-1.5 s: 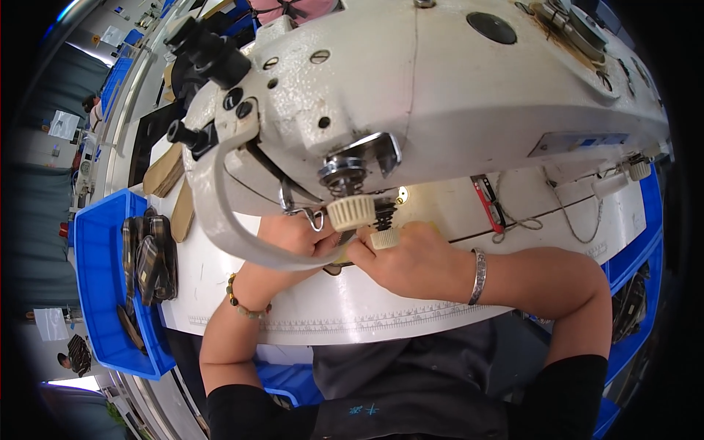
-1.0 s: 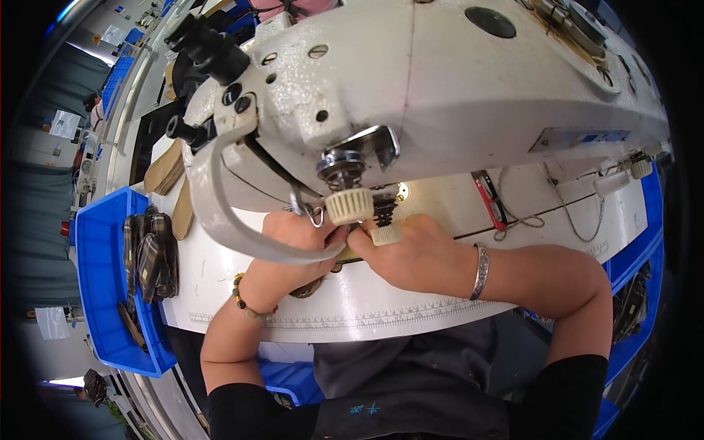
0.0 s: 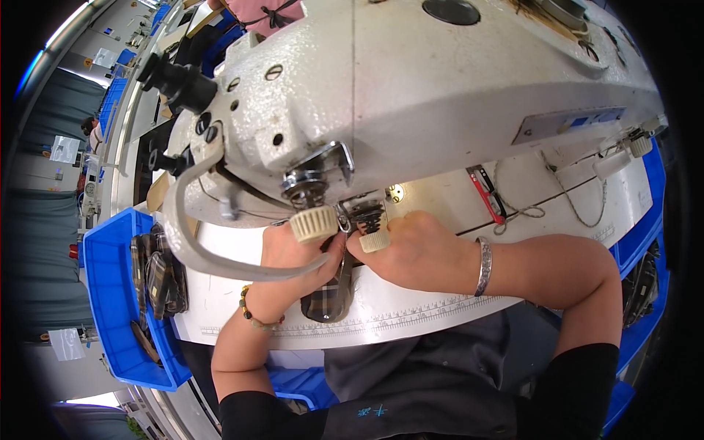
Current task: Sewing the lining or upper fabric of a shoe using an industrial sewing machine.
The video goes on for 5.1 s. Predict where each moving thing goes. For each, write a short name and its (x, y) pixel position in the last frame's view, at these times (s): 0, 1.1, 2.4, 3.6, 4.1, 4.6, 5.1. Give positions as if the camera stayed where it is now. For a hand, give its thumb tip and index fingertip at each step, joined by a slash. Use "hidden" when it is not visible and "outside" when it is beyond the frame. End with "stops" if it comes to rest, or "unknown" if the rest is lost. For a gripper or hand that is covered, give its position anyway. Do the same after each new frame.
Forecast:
plaid fabric pouch with tan lining: (329, 291) (346, 294) (358, 282) (361, 276) (357, 265) (349, 232) (334, 226)
left hand: (341, 235)/(333, 233) (344, 243)/(350, 220) (341, 249)/(336, 247) (351, 262)/(362, 241) (347, 253)/(358, 236) (347, 256)/(349, 229) (343, 270)/(354, 252)
right hand: (372, 253)/(353, 231) (376, 266)/(381, 260) (383, 266)/(389, 255) (390, 291)/(382, 271) (389, 280)/(376, 259) (379, 265)/(382, 252) (390, 280)/(380, 261)

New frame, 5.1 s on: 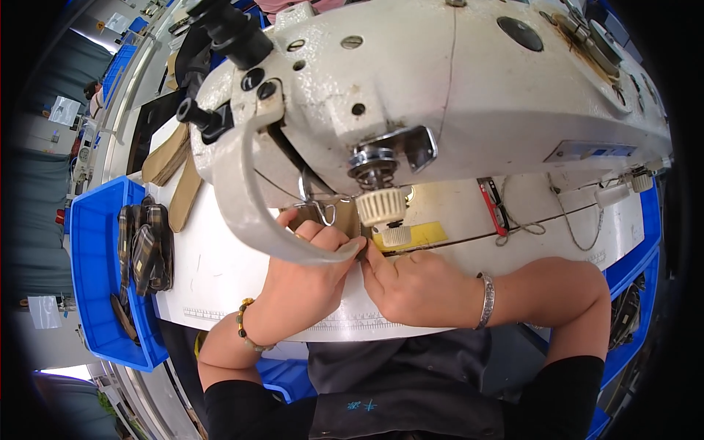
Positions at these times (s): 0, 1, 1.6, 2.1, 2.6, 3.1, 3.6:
plaid fabric pouch with tan lining: (339, 218) (350, 223) (346, 232) (354, 226) (353, 219) (307, 204) (264, 191)
left hand: (342, 263)/(356, 246) (341, 226)/(341, 215) (331, 234)/(351, 221) (347, 229)/(360, 216) (343, 234)/(342, 212) (326, 233)/(337, 214) (328, 222)/(341, 213)
right hand: (388, 278)/(380, 258) (383, 254)/(390, 254) (378, 262)/(387, 257) (380, 251)/(380, 242) (389, 239)/(379, 232) (396, 226)/(400, 224) (390, 235)/(400, 231)

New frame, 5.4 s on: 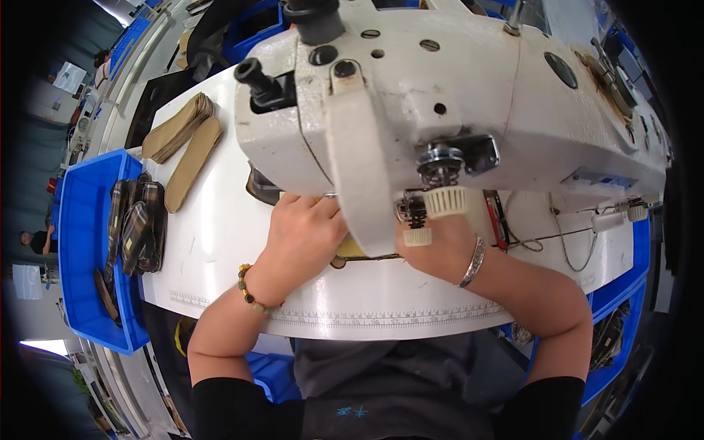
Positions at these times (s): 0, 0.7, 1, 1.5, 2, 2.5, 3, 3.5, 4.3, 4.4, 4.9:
plaid fabric pouch with tan lining: (266, 188) (354, 214) (360, 212) (259, 199) (361, 286) (629, 355) hidden hidden hidden hidden hidden
tan oval fabric panel: (191, 163) (191, 163) (191, 163) (191, 163) (191, 163) (191, 163) (212, 139) (289, 213) (306, 241) stops
plaid zippered pouch with label: (117, 213) (117, 213) (117, 213) (117, 213) (117, 213) (117, 213) (117, 213) (117, 213) (107, 211) (101, 205) (340, 323)
left hand: (337, 224)/(345, 210) (343, 234)/(350, 203) (338, 223)/(350, 216) (331, 211)/(335, 205) (374, 328)/(384, 321) (238, 207)/(229, 189) (210, 152)/(205, 147) (286, 223)/(281, 218) (103, 225)/(102, 229) (100, 221)/(102, 225) (304, 313)/(304, 313)
right hand: (388, 234)/(396, 233) (388, 241)/(388, 226) (389, 244)/(391, 228) (389, 236)/(393, 233) (389, 299)/(387, 255) (620, 379)/(626, 375) (519, 288)/(520, 279) (369, 293)/(352, 268) (375, 286)/(361, 252) (376, 283)/(362, 253) (364, 308)/(348, 272)

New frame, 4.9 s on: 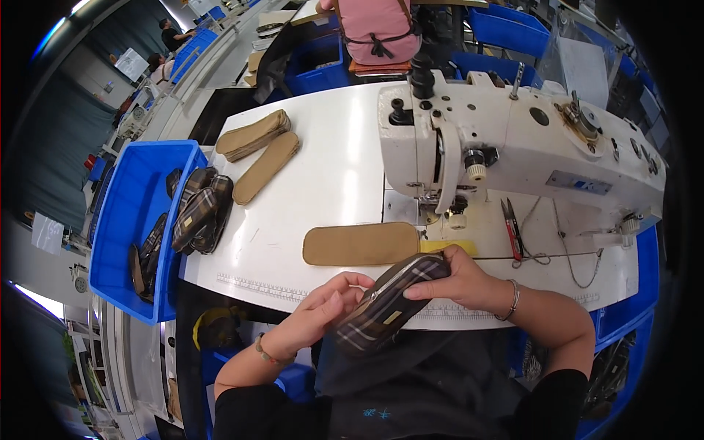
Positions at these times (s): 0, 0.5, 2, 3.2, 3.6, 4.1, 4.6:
tan oval fabric panel: (361, 244) (361, 244) (361, 244) (326, 220) (330, 220) stops
plaid zippered pouch with label: (391, 301) (404, 341) (389, 324) (360, 246) (360, 246) (341, 243) (342, 245)
left hand: (361, 292)/(359, 294) (342, 251)/(350, 275) (381, 308)/(389, 310) (403, 226)/(402, 221) (413, 223)/(412, 222) (410, 227)/(406, 223) (410, 231)/(408, 222)
right hand: (411, 292)/(399, 265) (422, 364)/(428, 345) (396, 313)/(400, 317) (417, 285)/(410, 268) (425, 258)/(420, 245) (427, 262)/(420, 247) (427, 263)/(422, 251)

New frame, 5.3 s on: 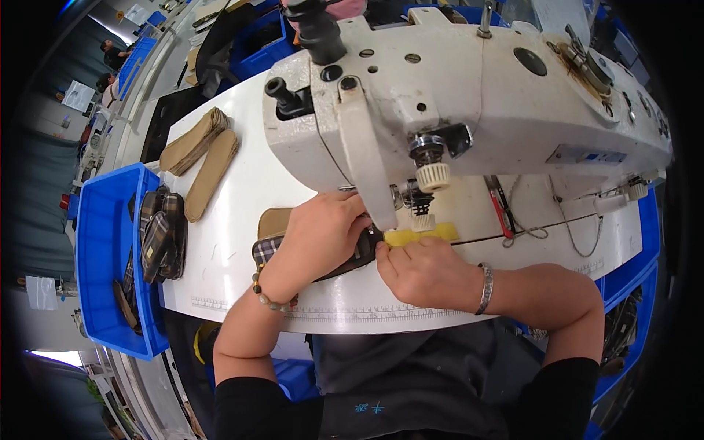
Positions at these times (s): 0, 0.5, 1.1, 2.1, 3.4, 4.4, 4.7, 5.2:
tan oval fabric panel: (277, 221) (276, 219) (276, 215) (277, 203) (281, 187) (273, 196) (272, 210) (284, 244)
plaid zippered pouch with label: (324, 255) (322, 251) (320, 246) (318, 228) (284, 211) (276, 220) (274, 227) (333, 275)
left hand: (367, 220)/(364, 214) (366, 221)/(366, 216) (365, 221)/(364, 216) (362, 189)/(364, 170) (366, 211)/(371, 194) (363, 208)/(360, 177) (365, 204)/(360, 177) (366, 207)/(348, 197)
right hand: (397, 265)/(389, 249) (394, 270)/(384, 252) (394, 270)/(385, 252) (403, 242)/(400, 231) (400, 226)/(413, 222) (402, 231)/(397, 222) (405, 231)/(415, 229) (399, 240)/(402, 237)

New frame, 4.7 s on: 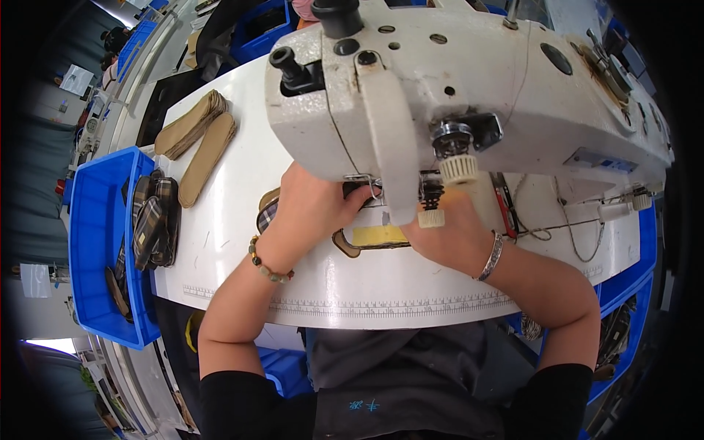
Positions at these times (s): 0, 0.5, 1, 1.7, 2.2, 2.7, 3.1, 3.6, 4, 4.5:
tan oval fabric panel: (269, 198) (280, 234) (293, 271) (301, 276) (311, 276) (322, 275) (337, 267) (362, 276) (364, 293) (368, 285)
plaid zippered pouch with label: (271, 216) (331, 268) (325, 256) (341, 266) (351, 266) (353, 268) (356, 253) (345, 221) (352, 226) (360, 250)
left hand: (366, 195)/(363, 167) (367, 198)/(349, 187) (352, 198)/(343, 186) (362, 200)/(355, 176) (371, 194)/(364, 168) (368, 193)/(360, 169) (363, 272)/(368, 213) (341, 255)/(364, 222) (365, 263)/(383, 234) (348, 288)/(376, 238)
right hand: (406, 225)/(417, 224) (400, 234)/(403, 231) (391, 242)/(390, 235) (393, 244)/(400, 246) (396, 236)/(394, 230) (392, 254)/(393, 246) (391, 273)/(398, 265) (387, 271)/(384, 253) (392, 277)/(391, 255) (396, 270)/(395, 243)

